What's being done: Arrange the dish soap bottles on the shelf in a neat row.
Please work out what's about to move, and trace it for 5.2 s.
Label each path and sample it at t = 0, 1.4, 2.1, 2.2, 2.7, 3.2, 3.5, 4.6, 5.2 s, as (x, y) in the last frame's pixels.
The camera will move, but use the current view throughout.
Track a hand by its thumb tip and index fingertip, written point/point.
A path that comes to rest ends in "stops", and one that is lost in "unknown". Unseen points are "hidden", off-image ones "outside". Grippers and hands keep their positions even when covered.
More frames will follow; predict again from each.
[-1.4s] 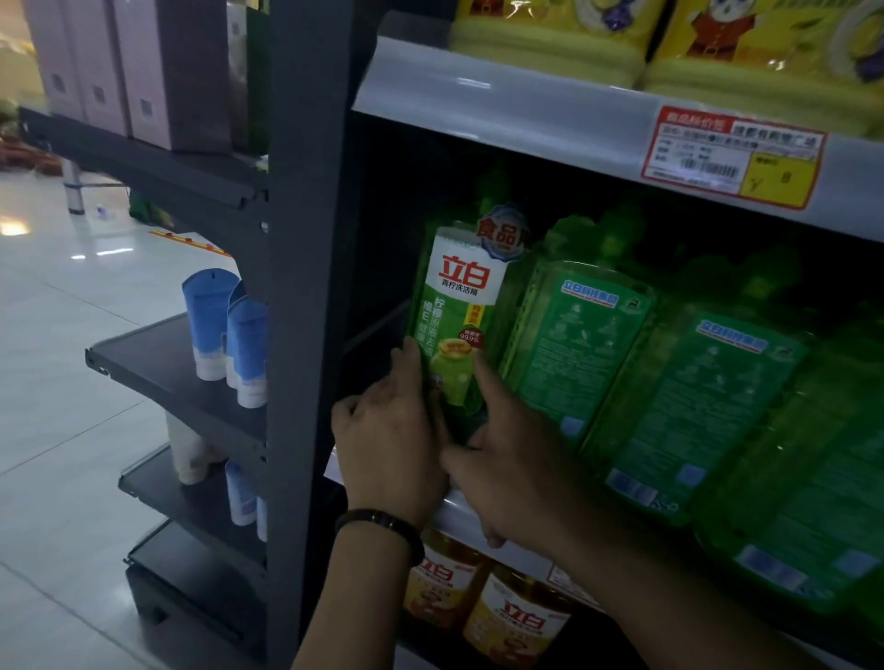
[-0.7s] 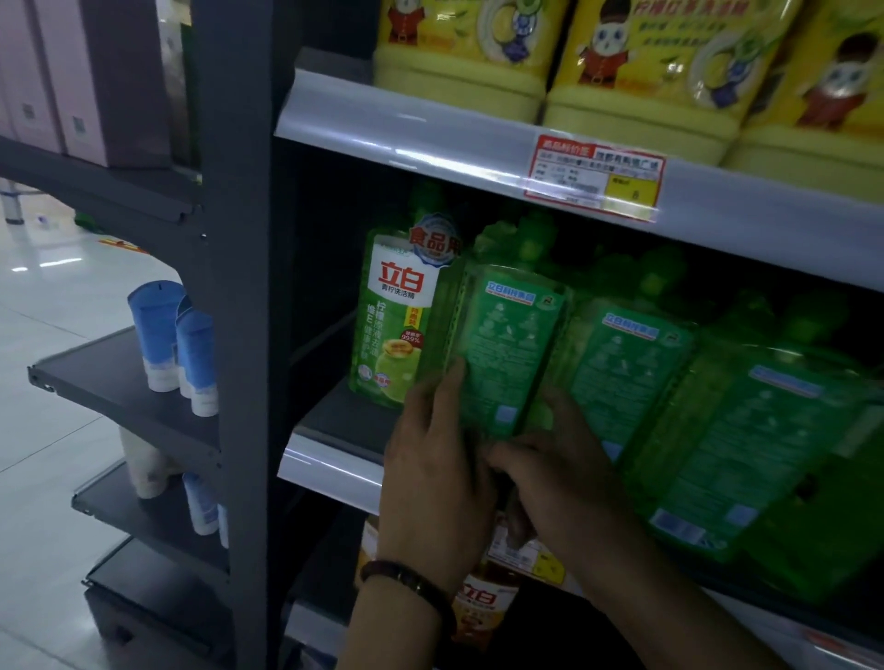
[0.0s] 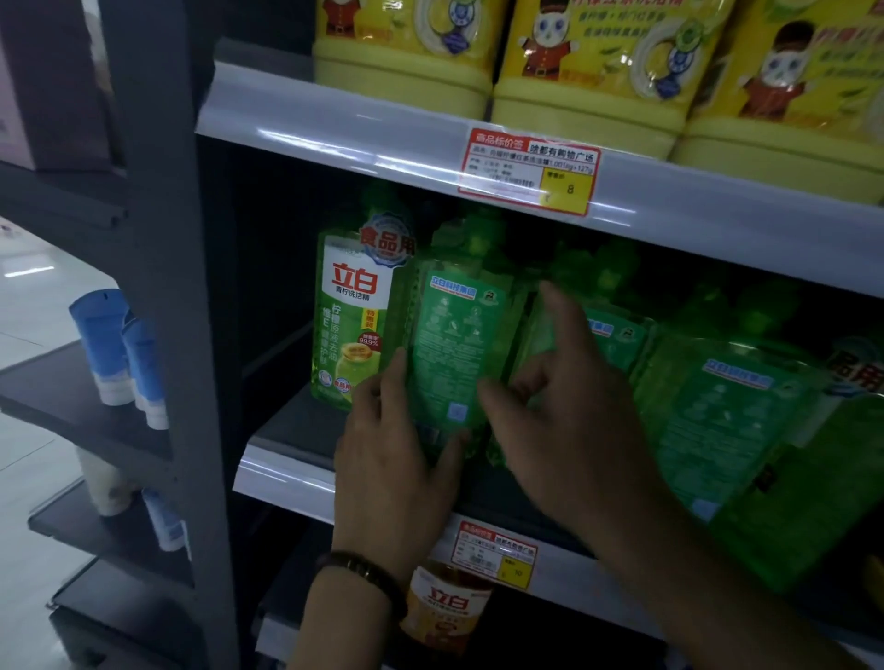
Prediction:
green dish soap bottle: (594, 352) (594, 352) (594, 352) (594, 352) (594, 352) (577, 368) (573, 364) (573, 378) (573, 380)
left hand: (468, 425)/(403, 346) (403, 424)/(381, 340) (407, 423)/(409, 396) (406, 424)/(409, 395) (402, 428)/(421, 379) (591, 477)/(534, 375) (584, 454)/(513, 369) (593, 467)/(521, 375) (518, 450)/(501, 396)
right hand: (474, 380)/(531, 277) (443, 442)/(488, 344) (451, 509)/(478, 384) (448, 514)/(473, 403) (444, 484)/(460, 392) (594, 429)/(655, 304) (601, 459)/(649, 299) (597, 490)/(627, 324) (542, 547)/(541, 432)

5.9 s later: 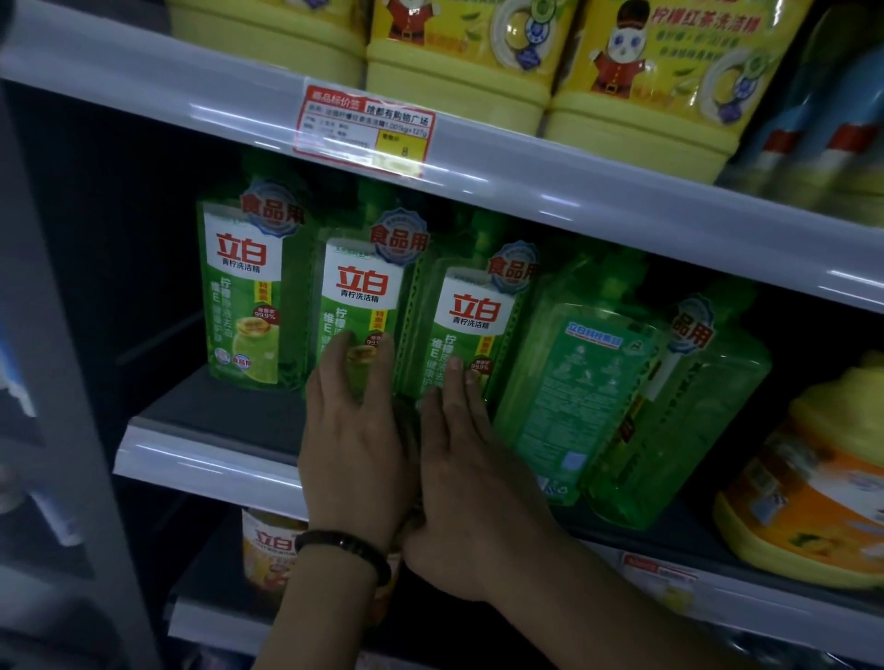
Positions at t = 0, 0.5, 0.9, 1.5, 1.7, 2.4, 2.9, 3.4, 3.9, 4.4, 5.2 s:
green dish soap bottle: (573, 387) (573, 387) (627, 397) (602, 394) (590, 396) (497, 390) (336, 346) (205, 313) (190, 307) stops
left hand: (414, 400)/(385, 343) (374, 438)/(390, 385) (587, 455)/(538, 356) (625, 437)/(515, 325) (624, 419)/(509, 322) (488, 404)/(467, 330) (305, 387)/(265, 324) (164, 401)/(128, 287) (174, 400)/(139, 299) (456, 490)/(476, 446) (575, 484)/(610, 430)
right hand: (393, 521)/(429, 379) (502, 486)/(499, 404) (545, 498)/(605, 419) (526, 545)/(559, 440) (524, 539)/(536, 452) (495, 435)/(532, 371) (336, 414)/(386, 346) (223, 390)/(266, 330) (208, 390)/(251, 337) (558, 495)/(585, 453) (626, 449)/(680, 421)

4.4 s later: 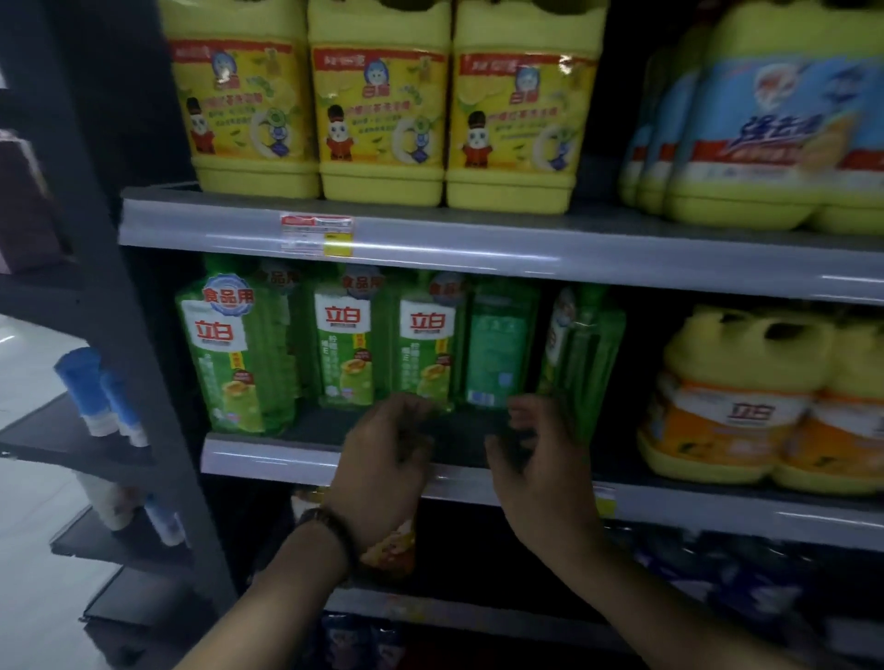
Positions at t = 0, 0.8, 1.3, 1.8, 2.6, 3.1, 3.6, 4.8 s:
green dish soap bottle: (583, 362) (577, 367) (544, 381) (453, 376) (328, 362) stops
green dish soap bottle: (500, 345) (500, 345) (500, 345) (500, 345) (500, 345) (500, 345) (502, 341) (524, 368)
left hand: (420, 442)/(429, 412) (516, 433)/(539, 391) (544, 404)/(516, 365) (437, 433)/(429, 377) (316, 440)/(309, 371) (357, 438)/(347, 390) (461, 432)/(463, 397) (537, 399)/(498, 361)
right hand: (488, 436)/(504, 406) (546, 402)/(594, 376) (552, 424)/(560, 384) (467, 425)/(471, 398) (331, 439)/(338, 394) (420, 412)/(423, 399) (493, 372)/(521, 348) (506, 442)/(538, 413)

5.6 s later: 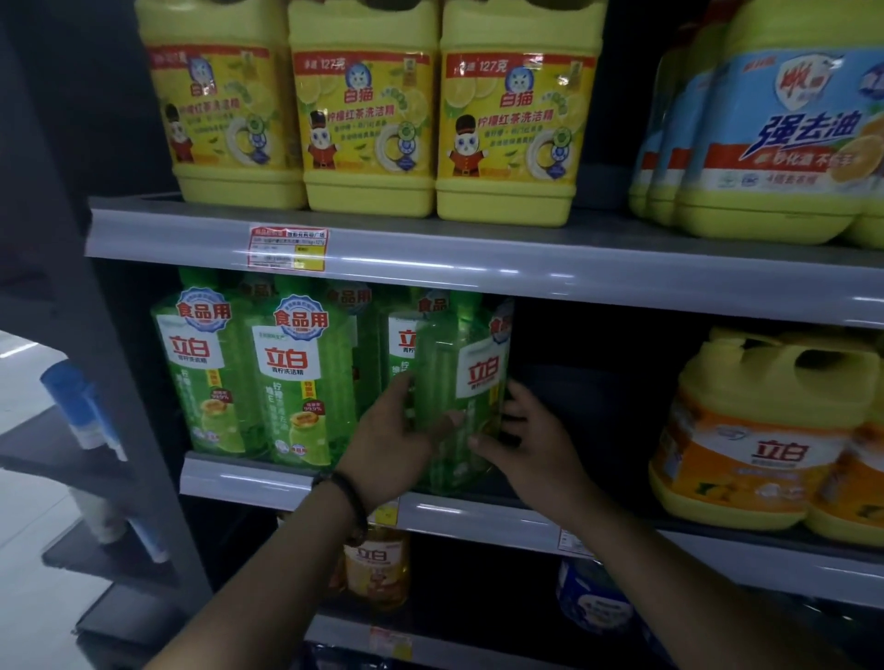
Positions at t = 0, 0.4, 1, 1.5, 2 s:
green dish soap bottle: (463, 394) (422, 392) (417, 391) (426, 387) (425, 390)
left hand: (456, 414)/(439, 376) (361, 427)/(320, 388) (333, 411)/(267, 361) (232, 365)/(190, 351) (248, 373)/(193, 342)
right hand: (470, 438)/(486, 381) (423, 440)/(453, 403) (397, 437)/(430, 405) (389, 444)/(429, 404) (390, 444)/(428, 405)

